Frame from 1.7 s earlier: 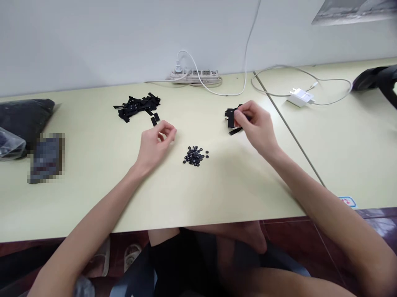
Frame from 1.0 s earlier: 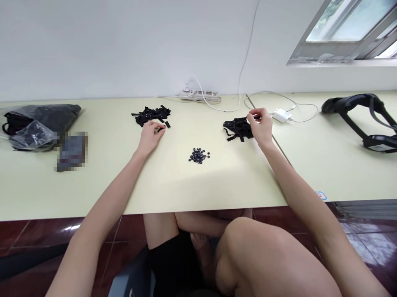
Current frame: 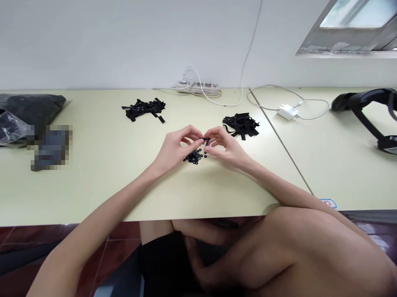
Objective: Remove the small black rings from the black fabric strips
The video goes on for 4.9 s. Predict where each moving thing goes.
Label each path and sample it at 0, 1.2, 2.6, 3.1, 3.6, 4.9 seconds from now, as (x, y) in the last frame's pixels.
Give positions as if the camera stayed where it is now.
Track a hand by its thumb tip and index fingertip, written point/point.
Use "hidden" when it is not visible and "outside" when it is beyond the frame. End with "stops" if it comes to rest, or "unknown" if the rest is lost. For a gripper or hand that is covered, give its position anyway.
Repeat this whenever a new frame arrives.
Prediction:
black fabric strip: (205, 141) (213, 143) (209, 140) (206, 144) stops
left hand: (206, 140)/(202, 139) (209, 143)/(206, 145) (210, 142)/(205, 148) (208, 144)/(206, 151) stops
right hand: (203, 147)/(205, 138) (213, 146)/(219, 152) (210, 143)/(216, 146) (207, 145)/(212, 151) (210, 146)/(209, 151) (210, 146)/(212, 151)

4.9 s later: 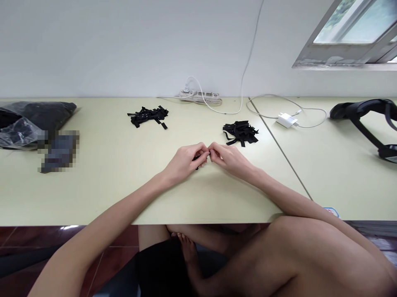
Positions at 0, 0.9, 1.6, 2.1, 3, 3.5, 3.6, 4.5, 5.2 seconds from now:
black fabric strip: (208, 152) (202, 138) (207, 149) (205, 151) (248, 125) hidden hidden hidden hidden
black fabric strip: (164, 125) (164, 125) (164, 125) (164, 125) (164, 125) (164, 126) (163, 126) (217, 137) (211, 146)
left hand: (209, 154)/(207, 160) (202, 140)/(198, 144) (205, 151)/(203, 154) (202, 152)/(202, 155) (206, 162)/(209, 165) (175, 136)/(177, 130) (170, 136)/(171, 130) (211, 155)/(221, 139) (206, 144)/(209, 142)
right hand: (211, 153)/(212, 158) (209, 154)/(201, 156) (210, 150)/(212, 152) (209, 154)/(209, 155) (247, 126)/(249, 114) (236, 130)/(232, 118) (234, 131)/(228, 120) (211, 144)/(209, 141) (210, 146)/(213, 146)

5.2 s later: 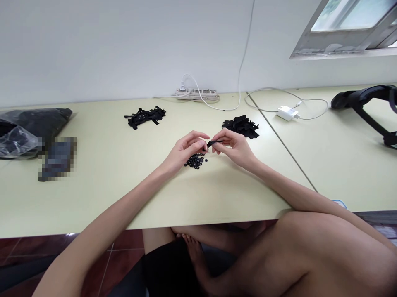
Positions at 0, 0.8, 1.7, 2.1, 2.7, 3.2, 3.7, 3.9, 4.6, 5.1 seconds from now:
black fabric strip: (211, 144) (211, 144) (206, 147) (206, 154) (207, 158) (208, 158) (209, 155) (208, 156) (212, 151) (203, 140)
left hand: (206, 142)/(208, 140) (212, 145)/(204, 152) (210, 148)/(205, 153) (211, 148)/(207, 155) (212, 152)/(209, 158) (213, 152)/(209, 158) (216, 151)/(211, 156) (217, 151)/(210, 155) (217, 151)/(211, 156) (205, 139)/(199, 143)
right hand: (210, 144)/(213, 144) (221, 139)/(221, 137) (207, 150)/(209, 149) (209, 148)/(211, 154) (212, 153)/(215, 156) (210, 152)/(212, 156) (212, 151)/(212, 155) (213, 152)/(212, 156) (215, 148)/(220, 153) (208, 152)/(209, 156)

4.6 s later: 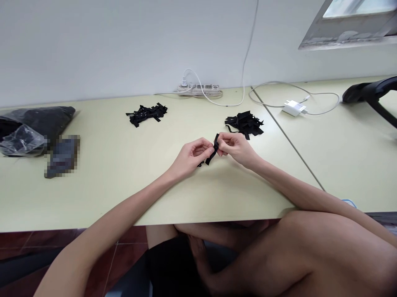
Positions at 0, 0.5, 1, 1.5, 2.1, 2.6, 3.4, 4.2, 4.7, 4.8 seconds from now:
black fabric strip: (213, 148) (204, 137) (207, 139) (208, 139) (213, 141) (212, 142) (212, 143) (255, 118) hidden hidden
left hand: (219, 149)/(213, 153) (206, 136)/(201, 141) (208, 139)/(204, 142) (210, 140)/(205, 144) (209, 148)/(208, 152) (208, 149)/(207, 153) (208, 151)/(206, 154) (212, 161)/(219, 155) (211, 161)/(218, 158) (211, 160)/(215, 157)
right hand: (217, 146)/(222, 150) (210, 149)/(211, 154) (211, 151)/(207, 153) (209, 149)/(209, 153) (207, 146)/(218, 151) (209, 147)/(216, 155) (210, 147)/(220, 155) (258, 108)/(258, 117) (237, 123)/(235, 119) (228, 128)/(225, 127)

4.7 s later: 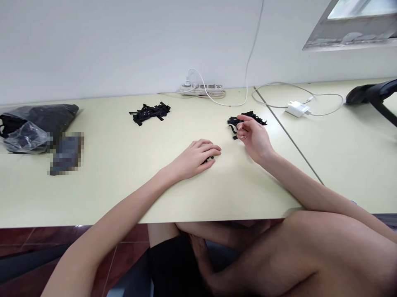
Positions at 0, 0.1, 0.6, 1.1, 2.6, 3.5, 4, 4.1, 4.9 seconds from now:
black fabric strip: hidden hidden hidden (166, 122) (210, 138) (213, 140) (213, 144) (214, 146) (215, 148)
left hand: (215, 160)/(222, 157) (214, 159)/(219, 157) (172, 128)/(174, 121) (170, 128)/(171, 124) (212, 141)/(205, 135) (214, 141)/(211, 146) (218, 143)/(215, 151) (219, 145)/(215, 152) (221, 148)/(215, 155)
right hand: (241, 122)/(239, 118) (232, 128)/(229, 127) (217, 147)/(211, 150) (218, 148)/(211, 151) (222, 130)/(214, 141) (216, 144)/(221, 145) (216, 144)/(217, 151) (217, 146)/(217, 153) (218, 150)/(219, 154)

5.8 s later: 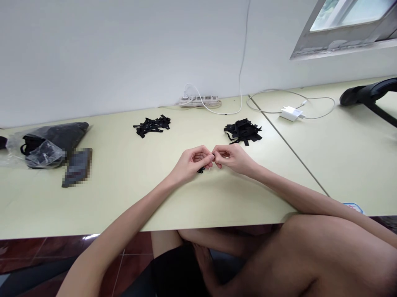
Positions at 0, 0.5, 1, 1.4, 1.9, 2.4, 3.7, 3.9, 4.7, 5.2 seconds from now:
black fabric strip: (213, 156) (208, 147) (207, 142) (209, 145) (214, 152) (206, 147) (249, 121) (250, 121) (245, 127) hidden
left hand: (219, 156)/(212, 162) (211, 148)/(207, 152) (207, 146)/(203, 148) (208, 148)/(205, 151) (209, 153)/(208, 158) (205, 152)/(206, 151) (205, 154)/(211, 152) (204, 153)/(210, 153) (203, 155)/(207, 155) (212, 169)/(213, 166)
right hand: (215, 157)/(217, 164) (214, 147)/(219, 157) (207, 161)/(207, 160) (211, 150)/(213, 152) (210, 155)/(213, 159) (213, 149)/(214, 154) (247, 121)/(244, 119) (250, 117)/(250, 120) (242, 121)/(244, 122) (231, 129)/(231, 130)

